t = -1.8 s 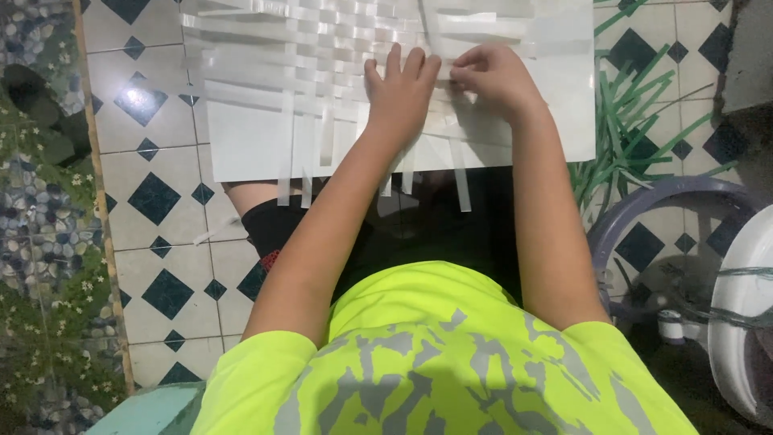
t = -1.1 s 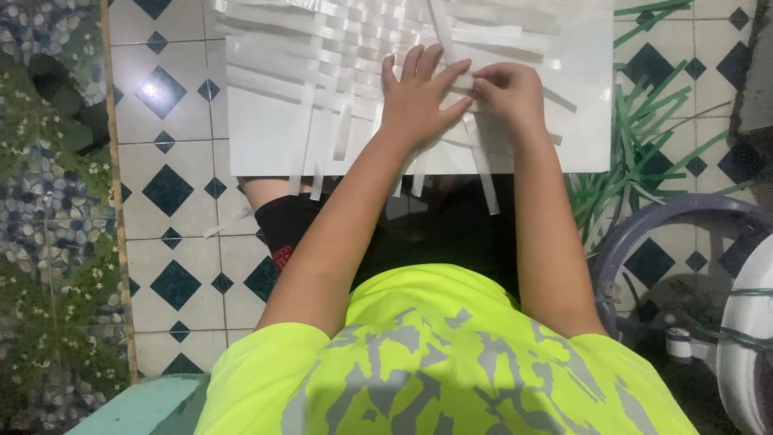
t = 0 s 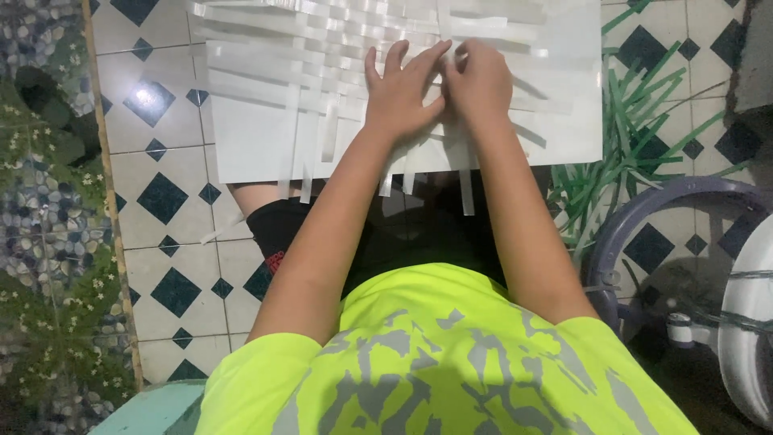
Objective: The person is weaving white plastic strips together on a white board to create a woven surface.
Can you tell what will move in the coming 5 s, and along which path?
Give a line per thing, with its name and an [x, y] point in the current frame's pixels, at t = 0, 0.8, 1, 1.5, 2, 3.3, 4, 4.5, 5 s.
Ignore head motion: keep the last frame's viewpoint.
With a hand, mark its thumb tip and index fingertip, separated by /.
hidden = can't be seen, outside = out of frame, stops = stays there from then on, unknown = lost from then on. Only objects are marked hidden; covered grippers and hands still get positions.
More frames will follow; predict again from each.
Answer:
white plastic strip: [452, 82] [444, 72] [435, 70] [431, 73] [435, 74] [435, 74] [435, 74] [427, 75] [424, 70]
left hand: [441, 94]/[449, 46] [410, 81]/[423, 53] [413, 83]/[421, 62] [414, 86]/[422, 60] [421, 81]/[421, 60] [425, 83]/[428, 74] [426, 76]/[419, 68] [420, 72]/[412, 72] [418, 72]/[410, 69]
right hand: [447, 53]/[456, 63] [455, 50]/[454, 52] [444, 45]/[446, 47] [440, 49]/[437, 53] [459, 52]/[453, 46] [461, 111]/[455, 96] [489, 128]/[478, 111] [444, 80]/[446, 92] [444, 81]/[448, 75]

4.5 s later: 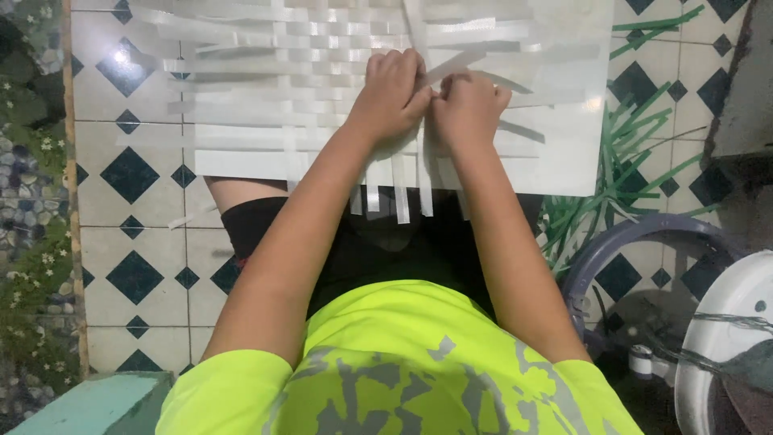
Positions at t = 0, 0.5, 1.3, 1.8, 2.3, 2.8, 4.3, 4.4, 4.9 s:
white plastic strip: [430, 89] [428, 85] [478, 94] [494, 98] [460, 93] [466, 97] [468, 101] stops
left hand: [425, 88]/[416, 86] [422, 87]/[414, 82] [430, 73]/[421, 89] [447, 82]/[427, 93] [442, 89]/[435, 95] [428, 83]/[456, 58] [424, 63]/[401, 26] [418, 63]/[400, 25] [420, 64]/[400, 52]
right hand: [447, 97]/[447, 110] [447, 99]/[452, 93] [471, 94]/[471, 92] [484, 104]/[484, 94] [469, 109]/[473, 86] [472, 105]/[466, 105] [474, 109]/[470, 102] stops

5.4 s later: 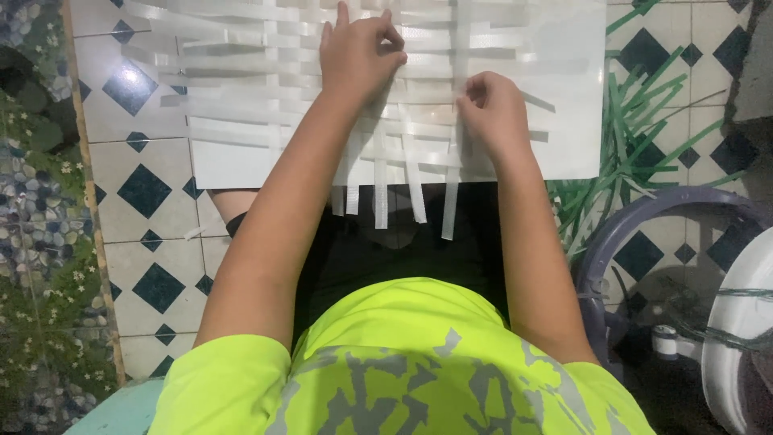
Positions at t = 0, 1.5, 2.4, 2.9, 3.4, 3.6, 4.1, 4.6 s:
white plastic strip: [460, 94] [465, 90] [459, 91] [491, 86] [481, 89] [480, 85] [446, 83] [444, 84]
left hand: [398, 59]/[398, 54] [437, 82]/[445, 96] [426, 90]/[434, 98] [433, 81]/[438, 82] [439, 76]/[440, 79] [439, 74]/[440, 77] [440, 75]/[443, 76] [447, 54]/[448, 60]
right hand: [465, 97]/[464, 93] [468, 99]/[472, 90] [454, 97]/[467, 98] [480, 87]/[494, 89] [475, 83]/[485, 95] [481, 79]/[482, 95] [445, 86]/[451, 94] [446, 80]/[445, 95]

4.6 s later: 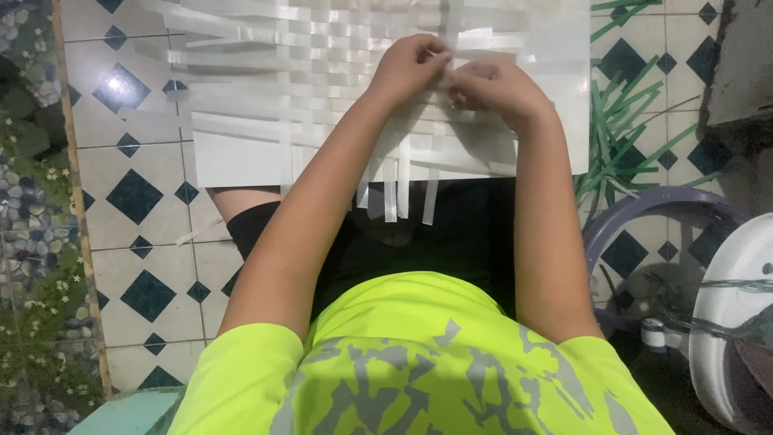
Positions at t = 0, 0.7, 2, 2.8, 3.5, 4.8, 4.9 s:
left hand: [447, 55]/[447, 61] [439, 53]/[434, 62] [420, 48]/[433, 53] [300, 136]/[291, 92] [291, 134]/[295, 77] [275, 111]/[288, 74] [279, 117]/[290, 78]
right hand: [448, 78]/[447, 93] [444, 162]/[446, 143] [455, 73]/[446, 58] [430, 118]/[435, 73] [437, 131]/[435, 85] [437, 134]/[433, 88] [441, 137]/[436, 97]

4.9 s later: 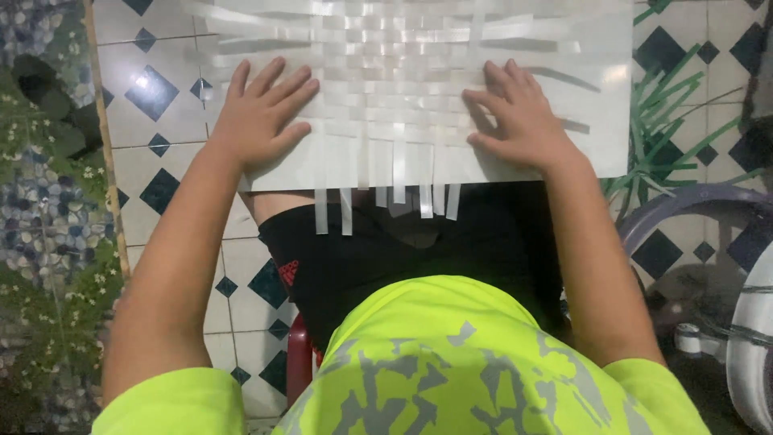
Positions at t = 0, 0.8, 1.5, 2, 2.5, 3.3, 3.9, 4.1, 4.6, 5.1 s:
white plastic strip: [471, 80] [471, 80] [471, 80] [471, 80] [471, 80] [471, 80] [471, 80] [471, 80] [472, 49] [494, 39]
left hand: [308, 121]/[318, 80] [338, 134]/[339, 83] [344, 134]/[322, 53] [339, 136]/[330, 51] [337, 129]/[334, 50] [449, 57]/[466, 42] [447, 57]/[465, 40] [447, 57]/[464, 40] [450, 42]/[460, 18] [452, 34]/[453, 19]
right hand: [470, 138]/[465, 97] [477, 122]/[467, 96] [473, 123]/[477, 92] [480, 107]/[473, 95] [537, 56]/[546, 42] [541, 67]/[538, 52] [550, 82]/[540, 56] [467, 87]/[471, 67] [471, 47]/[483, 45] [493, 35]/[497, 35]

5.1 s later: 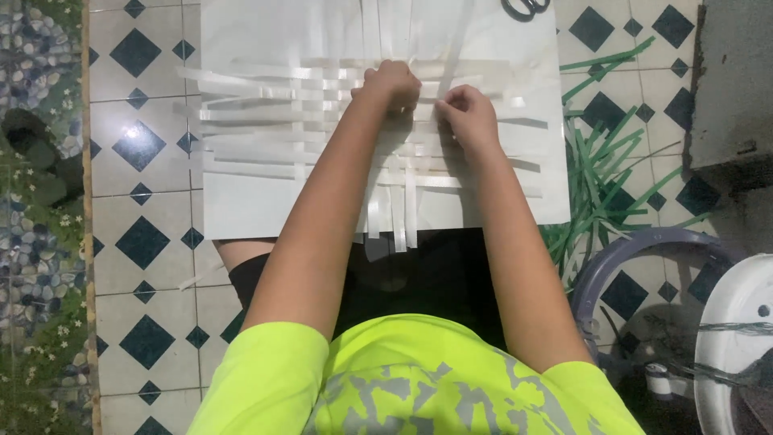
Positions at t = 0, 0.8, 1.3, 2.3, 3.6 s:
left hand: [408, 103]/[409, 91] [403, 101]/[411, 98] [416, 87]/[431, 87] [410, 85]/[413, 89] [419, 82]/[418, 84]
right hand: [440, 105]/[444, 105] [448, 106]/[442, 90] [442, 83]/[458, 110] [440, 93]/[430, 99] [437, 93]/[433, 112]

